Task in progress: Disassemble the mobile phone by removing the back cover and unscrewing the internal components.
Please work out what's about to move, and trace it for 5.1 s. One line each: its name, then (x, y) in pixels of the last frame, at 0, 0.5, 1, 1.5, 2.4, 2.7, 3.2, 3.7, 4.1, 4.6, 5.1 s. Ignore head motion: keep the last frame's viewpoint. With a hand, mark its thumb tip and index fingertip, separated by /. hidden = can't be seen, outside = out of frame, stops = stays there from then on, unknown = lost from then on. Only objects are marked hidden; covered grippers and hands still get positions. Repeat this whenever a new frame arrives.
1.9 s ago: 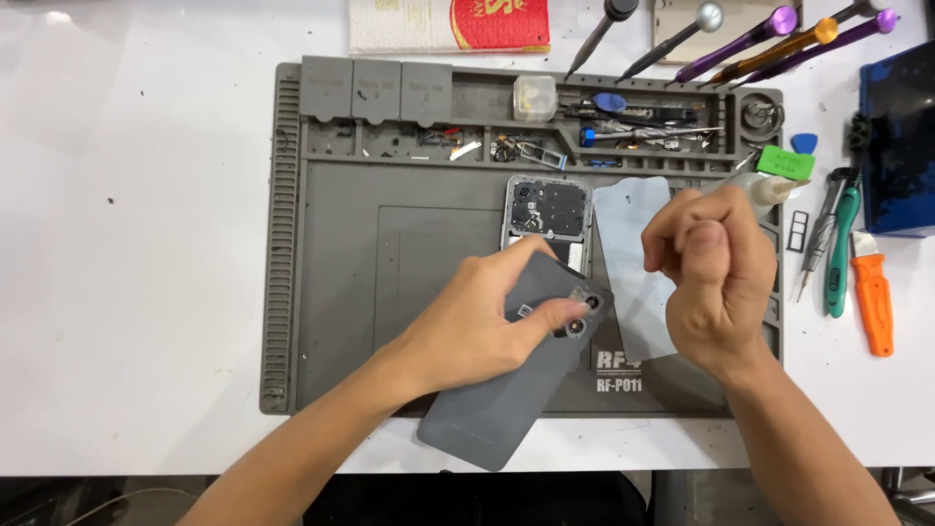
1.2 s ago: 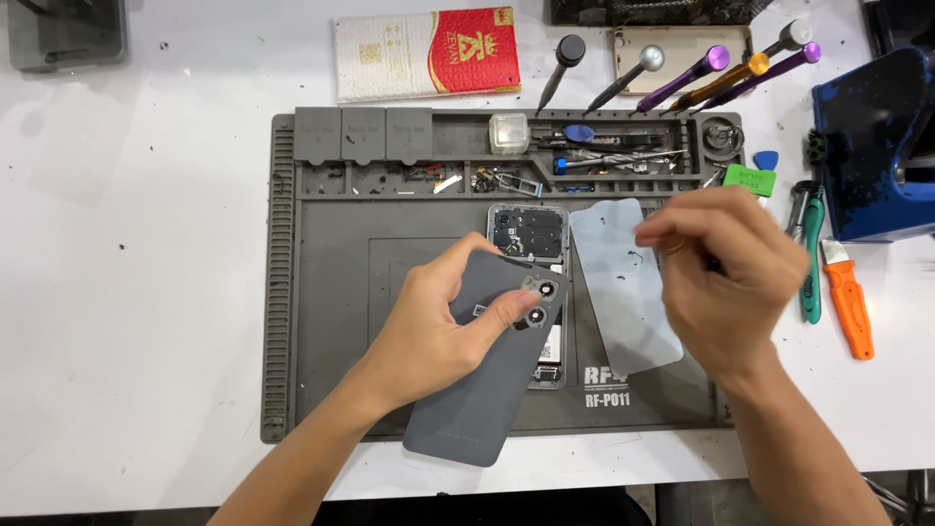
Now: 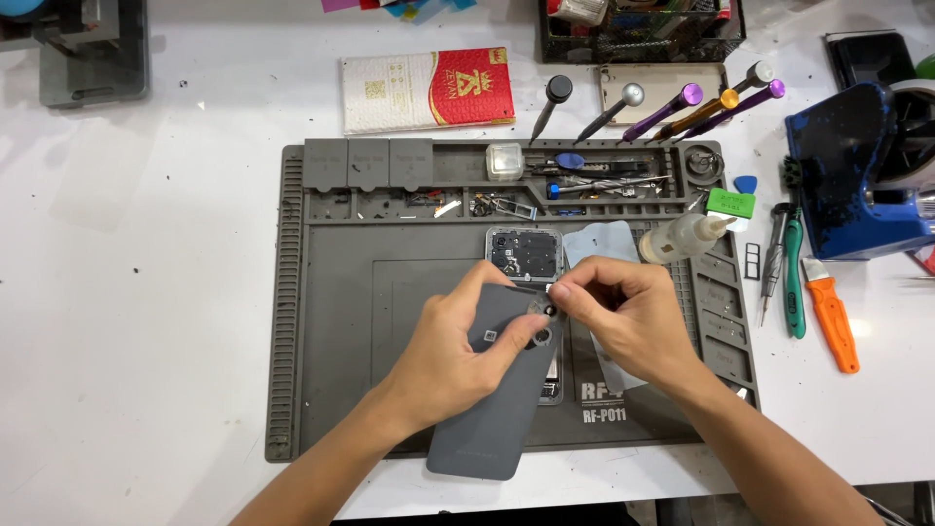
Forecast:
phone back cover: (494, 383) (500, 382) (495, 384) (484, 387) (489, 409) (470, 403) (476, 417) (485, 425) (480, 428) (481, 429) (468, 420)
left hand: (541, 321)/(512, 308) (539, 313)/(518, 311) (539, 320)/(516, 304) (553, 334)/(511, 345) (552, 347)/(522, 356) (543, 342)/(514, 350) (550, 362)/(520, 363) (562, 378)/(524, 382) (548, 364)/(517, 371) (543, 371)/(504, 379) (540, 376)/(502, 381)
right hand: (554, 286)/(556, 305) (566, 288)/(549, 297) (558, 289)/(549, 308) (561, 314)/(540, 307) (542, 318)/(542, 339) (535, 318)/(533, 341) (526, 314)/(540, 342) (536, 309)/(558, 350) (533, 312)/(553, 350) (538, 315)/(554, 353) (533, 321)/(543, 354)

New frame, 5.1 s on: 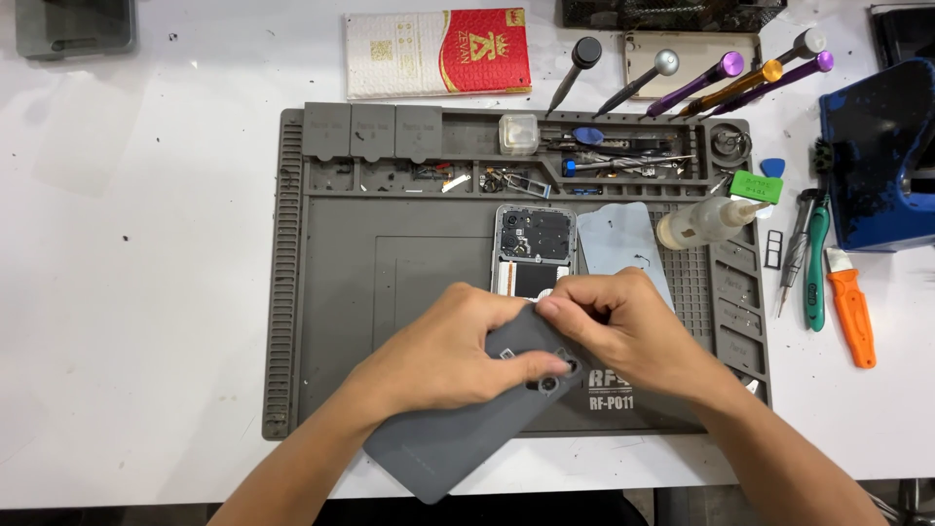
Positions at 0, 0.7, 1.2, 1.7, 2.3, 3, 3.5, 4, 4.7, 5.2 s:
phone back cover: (475, 406) (462, 378) (458, 387) (455, 367) (470, 352) (409, 308) (430, 314) (427, 317) (360, 310) (360, 310)
red screwdriver: hidden hidden hidden hidden hidden hidden hidden hidden (703, 297) (692, 279)
left hand: (553, 364)/(512, 368) (531, 299)/(505, 337) (533, 302)/(468, 336) (505, 274)/(446, 312) (494, 256)/(471, 316) (469, 252)/(440, 210) (473, 254)/(427, 203) (458, 286)/(424, 242) (539, 270)/(535, 265) (484, 221)/(501, 224)
right hand: (545, 305)/(554, 339) (643, 244)/(625, 234) (562, 328)/(536, 321) (625, 305)/(612, 330) (557, 308)/(553, 340) (650, 254)/(618, 227) (588, 257)/(586, 254) (597, 245)/(615, 242) (593, 228)/(595, 243) (545, 223)/(544, 218)

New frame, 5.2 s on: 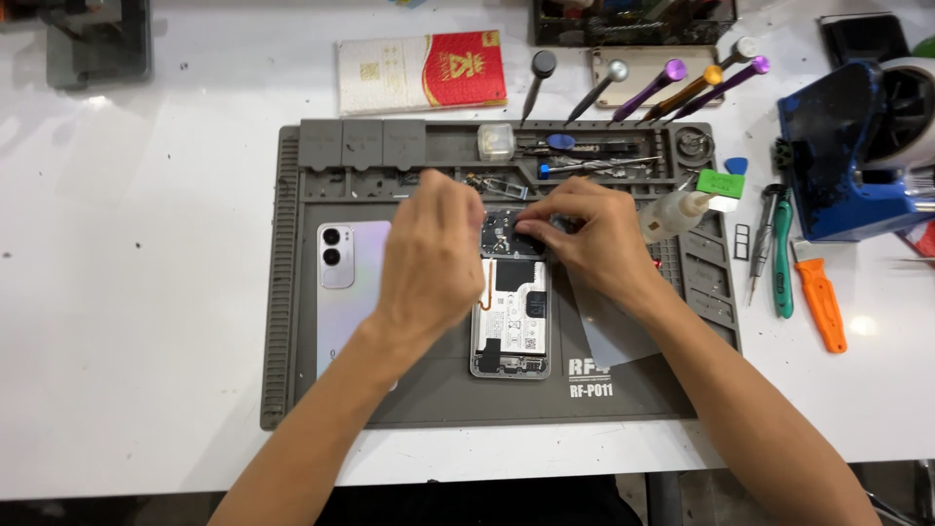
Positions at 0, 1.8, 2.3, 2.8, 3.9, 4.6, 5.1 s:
opened phone body: (513, 294) (513, 294) (513, 294) (508, 288) (444, 285) (460, 284) (466, 290)
red screwdriver: (656, 264) hidden hidden hidden (591, 196) (542, 107) (537, 90)

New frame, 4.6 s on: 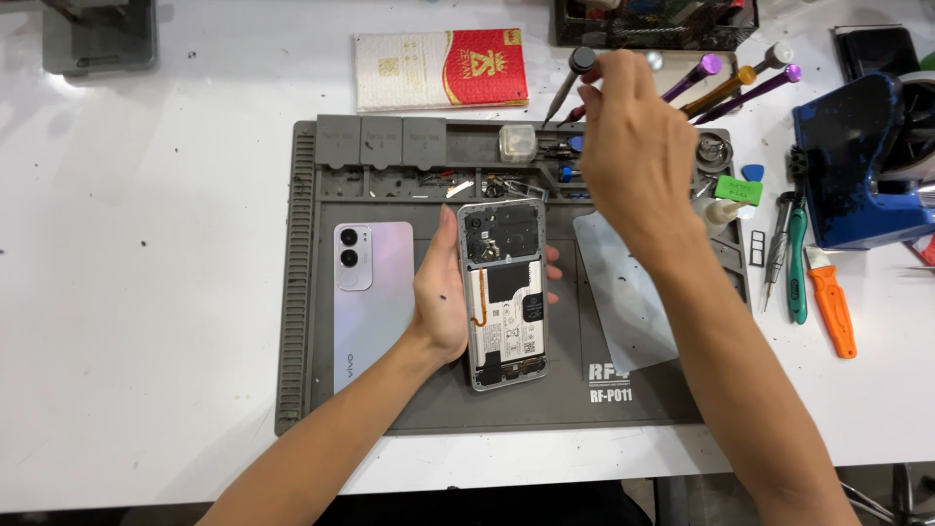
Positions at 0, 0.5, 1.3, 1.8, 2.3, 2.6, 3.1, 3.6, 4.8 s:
red screwdriver: (576, 113) (572, 95) (580, 94) stops
left hand: (448, 211)/(542, 227) (453, 210)/(546, 229) (459, 215)/(547, 236) (462, 217)/(549, 242) (459, 218)/(546, 239) (460, 219)/(546, 239) (460, 219)/(548, 241) (463, 219)/(547, 244) (470, 222)/(549, 245)
right hand: (588, 85)/(604, 81) (580, 86)/(595, 44) (571, 77)/(581, 24) (842, 30)/outside (718, 77)/(733, 64) (730, 79)/(754, 39) (613, 164)/(616, 66) (566, 192)/(614, 71) (637, 82)/outside

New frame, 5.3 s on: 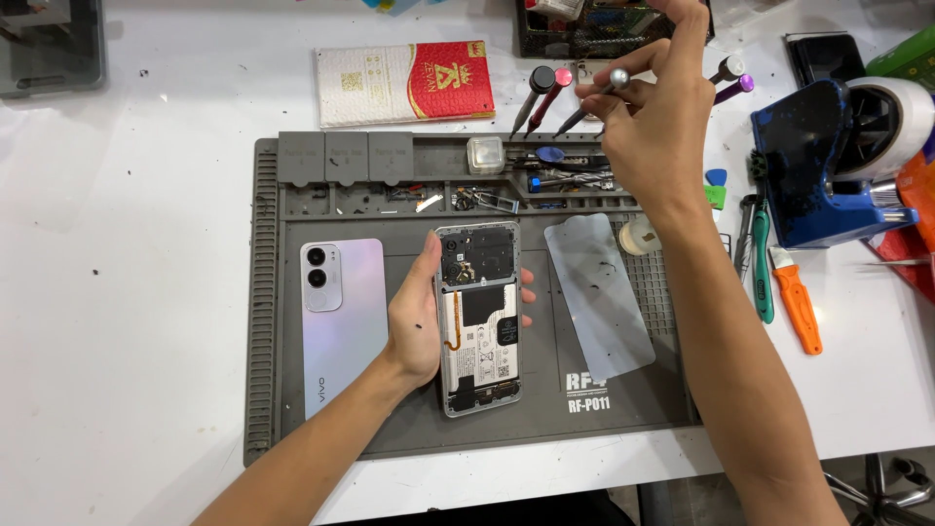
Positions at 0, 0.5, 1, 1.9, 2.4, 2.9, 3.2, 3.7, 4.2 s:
translucent squeeze bottle: (637, 235) (637, 235) (726, 185) (759, 116) (747, 115) stops
dark gray precision screwdriver: (742, 245) (742, 245) (742, 245) (742, 245) (742, 245) (783, 188) (601, 184) (452, 328) hidden
left hand: (433, 237)/(516, 256) (435, 236)/(518, 257) (434, 238)/(517, 260) (433, 236)/(520, 257) (427, 238)/(513, 261) (421, 234)/(515, 250) (421, 231)/(518, 249) (418, 238)/(430, 222) (413, 227)/(509, 239)
right hand: (614, 101)/(643, 6) (695, 206)/(731, 93) (754, 177)/(756, 163) (802, 92)/(830, 67) (744, 215)/(790, 239) (812, 142)/(830, 163) (587, 211)/(616, 133) (425, 313)/(416, 306) (571, 239)/(562, 239)

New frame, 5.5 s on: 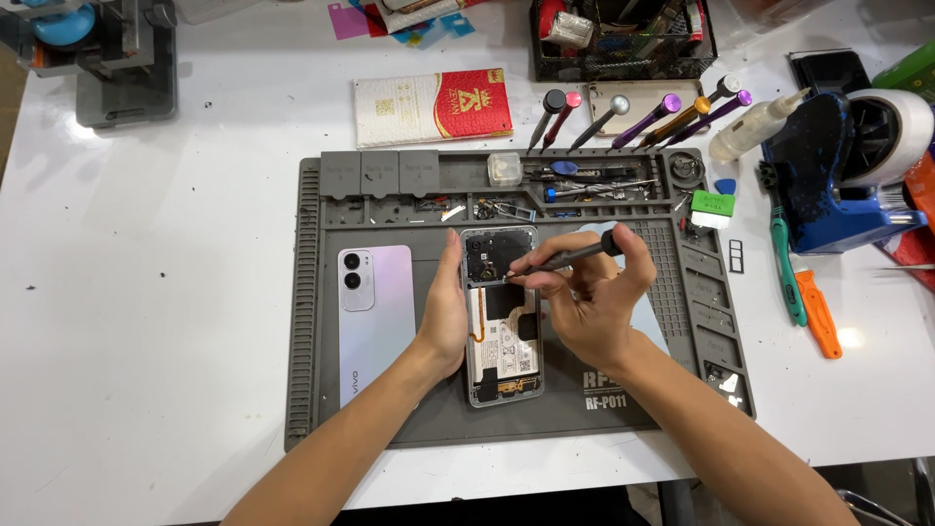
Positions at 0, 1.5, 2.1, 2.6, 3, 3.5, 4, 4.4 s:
dark gray precision screwdriver: (567, 257) (550, 278) (582, 259) (580, 272) stops
left hand: (452, 235)/(493, 228) (461, 233)/(465, 226) (458, 242)/(534, 264) (456, 238)/(538, 283) (461, 236)/(537, 287) (456, 238)/(538, 286) (457, 238)/(539, 286) (458, 238)/(536, 279)
right hand: (537, 274)/(623, 218) (526, 290)/(578, 273) (560, 254)/(593, 240) (550, 263)/(616, 281) (561, 288)/(587, 277) (574, 281)/(589, 270) (594, 280)/(577, 271) (581, 265)/(568, 253)

